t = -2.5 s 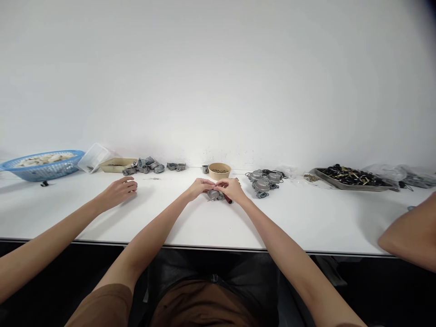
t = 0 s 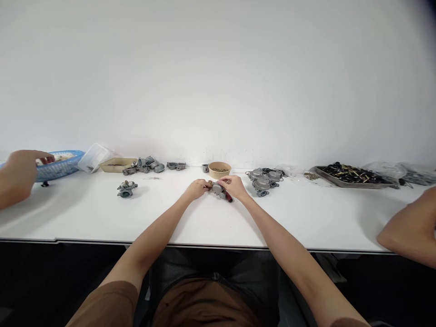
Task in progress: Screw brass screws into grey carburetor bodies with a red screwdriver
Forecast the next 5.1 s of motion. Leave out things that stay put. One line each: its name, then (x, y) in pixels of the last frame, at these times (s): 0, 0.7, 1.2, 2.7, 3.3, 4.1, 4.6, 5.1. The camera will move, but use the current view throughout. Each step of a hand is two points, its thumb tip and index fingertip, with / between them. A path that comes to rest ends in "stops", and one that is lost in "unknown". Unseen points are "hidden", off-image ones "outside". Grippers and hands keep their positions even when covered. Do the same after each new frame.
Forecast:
grey carburetor float bowl cover: (218, 189) (217, 187) (222, 182) stops
left hand: (208, 188)/(213, 189) (208, 183)/(212, 182) (212, 177)/(211, 176) (219, 180)/(220, 178) (219, 179)/(219, 178) (217, 177)/(218, 176) stops
right hand: (219, 181)/(218, 183) (220, 180)/(219, 181) (225, 175)/(224, 176) stops

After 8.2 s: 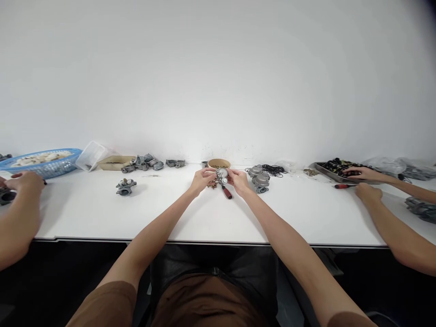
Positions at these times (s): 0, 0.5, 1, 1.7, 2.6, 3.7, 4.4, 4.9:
grey carburetor float bowl cover: (222, 174) (221, 175) (222, 176) (220, 177) (219, 179) (216, 184) (215, 188) (215, 189)
grey carburetor body: (125, 187) (125, 187) (142, 188) (163, 188) (210, 191) (211, 196) stops
right hand: (225, 168)/(224, 170) (225, 169)/(223, 170) (226, 170)/(226, 173) (224, 170)/(223, 174) (220, 172)/(219, 175) (216, 175)/(216, 179) (213, 180)/(213, 184) (213, 182)/(213, 186)

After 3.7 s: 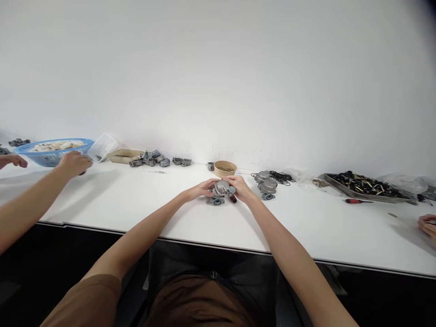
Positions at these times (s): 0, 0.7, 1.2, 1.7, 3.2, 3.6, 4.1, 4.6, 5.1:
red-handled screwdriver: (232, 198) (232, 198) (232, 198) (232, 198) (248, 166) (240, 171) (234, 172) stops
left hand: (214, 196)/(223, 182) (220, 203)/(224, 182) (221, 205)/(224, 178) (219, 202)/(227, 183) (224, 203)/(230, 192) stops
right hand: (222, 177)/(222, 182) (219, 182)/(218, 186) (218, 184)/(218, 188) (228, 178)/(232, 183) (258, 158)/(260, 150) (246, 164)/(246, 154) (239, 163)/(237, 152) (229, 169)/(230, 155) (232, 170)/(232, 154)

